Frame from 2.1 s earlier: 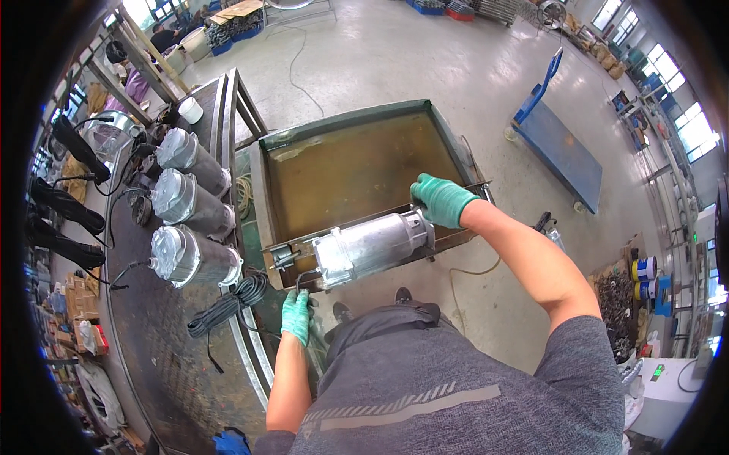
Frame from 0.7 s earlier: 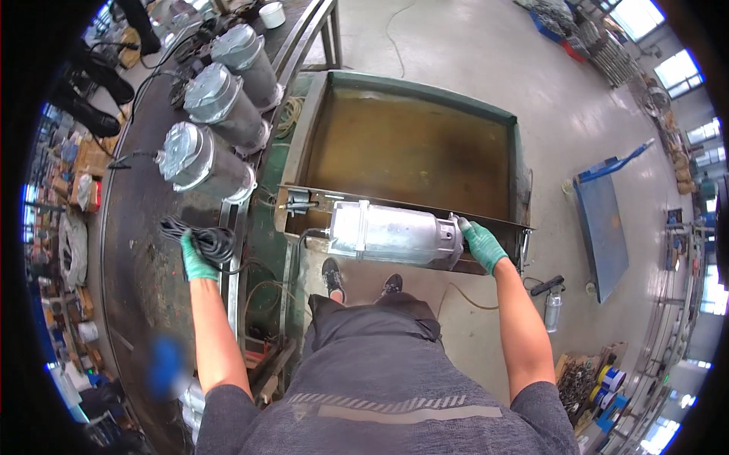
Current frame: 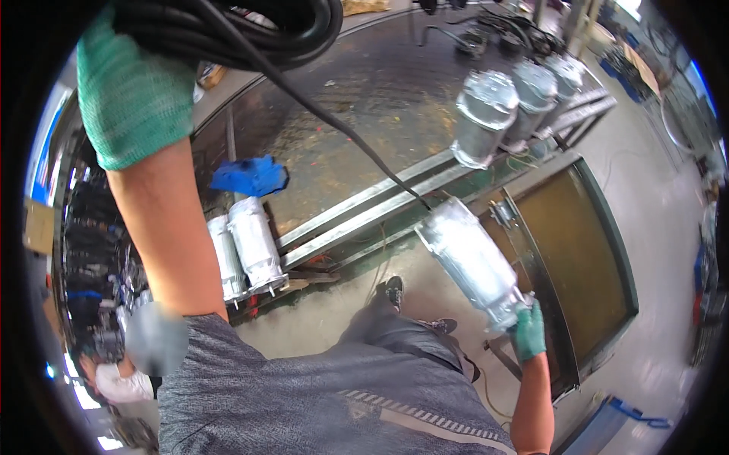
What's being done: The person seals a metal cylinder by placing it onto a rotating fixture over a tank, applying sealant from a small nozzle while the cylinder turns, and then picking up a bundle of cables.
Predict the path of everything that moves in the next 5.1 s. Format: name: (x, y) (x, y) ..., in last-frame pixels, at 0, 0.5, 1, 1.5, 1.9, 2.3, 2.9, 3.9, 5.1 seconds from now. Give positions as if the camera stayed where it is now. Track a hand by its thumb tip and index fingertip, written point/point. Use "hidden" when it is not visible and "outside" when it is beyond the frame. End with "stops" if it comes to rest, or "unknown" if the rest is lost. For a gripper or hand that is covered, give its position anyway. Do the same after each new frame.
silver metal cylinder (pump motor): (472, 262) (290, 219) (290, 218) (284, 207) stops
black coiled cable bundle: (233, 28) (148, 117) (158, 132) (179, 83) (188, 48) (202, 70) (191, 58) (196, 64) (196, 64)
black coiled cable bundle: outside outside outside outside outside outside outside outside (389, 97)
right hand: (520, 303)/(519, 294) (321, 251)/(323, 253) (322, 267)/(330, 268) (486, 262)/(483, 265) (496, 281)/(491, 279) (507, 287)/(498, 286) (498, 346)/(494, 345) (446, 398)/(448, 396) (456, 387)/(453, 388)

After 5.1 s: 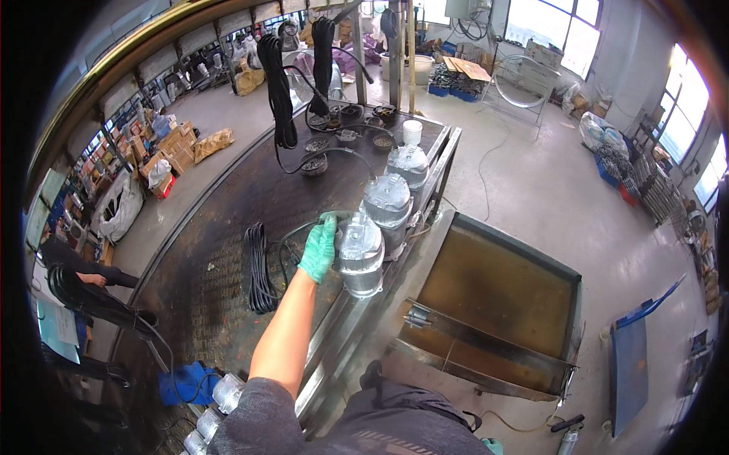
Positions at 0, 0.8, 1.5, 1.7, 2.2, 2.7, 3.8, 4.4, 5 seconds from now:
silver metal cylinder (pump motor): (360, 255) (420, 354) (464, 355) (469, 356) (469, 355) (470, 356) (473, 357) stops
metal socket wrench: hidden (571, 382) (571, 382) (571, 382) (564, 381) (555, 380) (532, 363) (535, 358) (529, 359)
left hand: (333, 217)/(347, 221) (362, 298)/(367, 333) (410, 331)/(409, 345) (435, 337)/(431, 328) (436, 351)/(445, 322) (438, 350)/(444, 323) (443, 350)/(453, 321) (445, 353)/(449, 325) (447, 356)/(452, 327)
right hand: (482, 441)/(480, 443) (480, 359)/(465, 366) (523, 358)/(521, 364) (525, 360)/(522, 369) (554, 399)/(563, 401) (555, 384)/(558, 380) (530, 373)/(532, 367) (533, 373)/(537, 368) (530, 379)/(535, 365)

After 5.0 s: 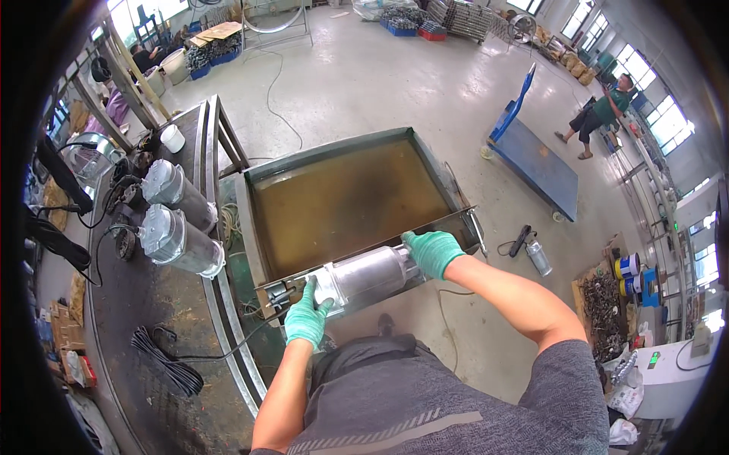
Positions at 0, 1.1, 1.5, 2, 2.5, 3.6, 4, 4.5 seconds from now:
metal socket wrench: (404, 247) (404, 248) (408, 241) (400, 249) (403, 245) (478, 226) hidden hidden
small metal nozzle on a hose: (480, 239) (480, 239) (480, 239) (480, 239) (480, 239) (463, 232) (459, 231) (421, 243)
left hand: (331, 304)/(311, 278) (332, 300)/(310, 277) (327, 307)/(308, 280) (328, 307)/(307, 279) (327, 305)/(306, 277) (321, 307)/(304, 279) (311, 312)/(291, 287) (323, 304)/(305, 279)
right hand: (425, 261)/(418, 244) (413, 255)/(409, 242) (422, 249)/(418, 248) (402, 255)/(401, 241) (406, 257)/(415, 243) (471, 242)/(482, 238) (448, 214)/(460, 206) (423, 242)/(425, 231)

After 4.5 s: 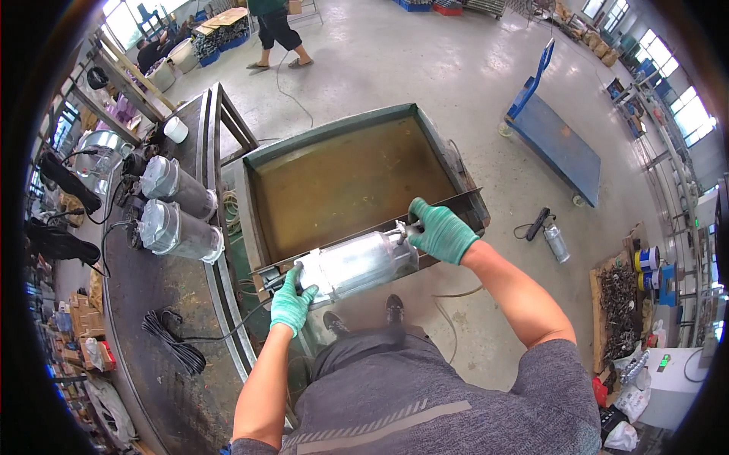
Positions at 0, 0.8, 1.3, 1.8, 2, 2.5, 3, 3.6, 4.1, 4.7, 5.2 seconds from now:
silver metal cylinder (pump motor): (355, 266) (355, 264) (358, 263) (359, 262) (358, 265) (359, 264) (366, 259) stops
small metal nozzle on a hose: (409, 231) (389, 231) (394, 234) (476, 214) (480, 207) (485, 222) (491, 237) stops
left hand: (315, 289)/(298, 264) (323, 288)/(306, 264) (327, 286)/(310, 263) (318, 290)/(301, 265) (318, 289)/(299, 264) (320, 289)/(302, 266) (278, 283)/(271, 277) (288, 286)/(289, 286) (293, 279)/(300, 277) (297, 290)/(294, 272) (304, 296)/(297, 277)
right hand: (412, 230)/(416, 218) (409, 235)/(414, 223) (414, 230)/(416, 221) (476, 216)/(481, 211) (479, 206)/(484, 202) (462, 212)/(457, 193) (406, 228)/(410, 216) (408, 222)/(412, 214) (409, 221)/(414, 217) (409, 226)/(412, 214) (408, 228)/(411, 215)

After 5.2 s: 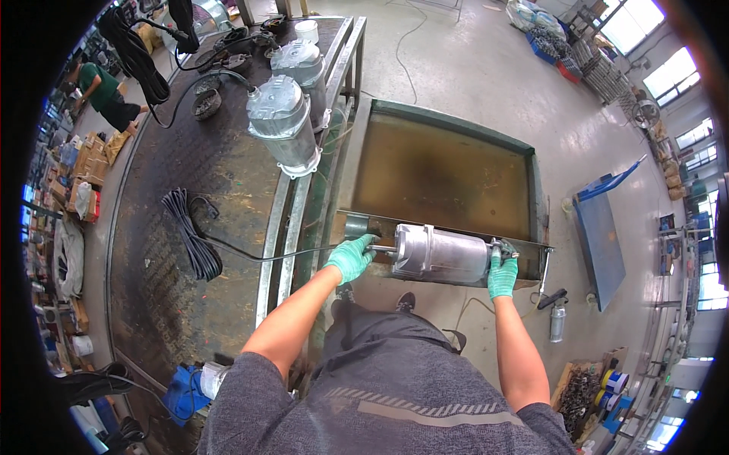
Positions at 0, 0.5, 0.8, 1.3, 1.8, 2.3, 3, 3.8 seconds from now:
silver metal cylinder (pump motor): (447, 255) (444, 256) (445, 258) (439, 256) (441, 257) (438, 257) (437, 254) (431, 254)
left hand: (372, 258)/(372, 237) (371, 255)/(371, 240) (368, 256)/(372, 232) (374, 258)/(372, 237) (379, 249)/(370, 259) (369, 258)/(362, 244) (373, 229)/(379, 246) (362, 247)/(363, 238)
right hand: (494, 248)/(501, 240) (493, 250)/(499, 242) (492, 251)/(501, 241) (484, 248)/(494, 239) (487, 249)/(497, 241) (486, 250)/(496, 241) (484, 247)/(495, 239) (476, 251)/(486, 240)

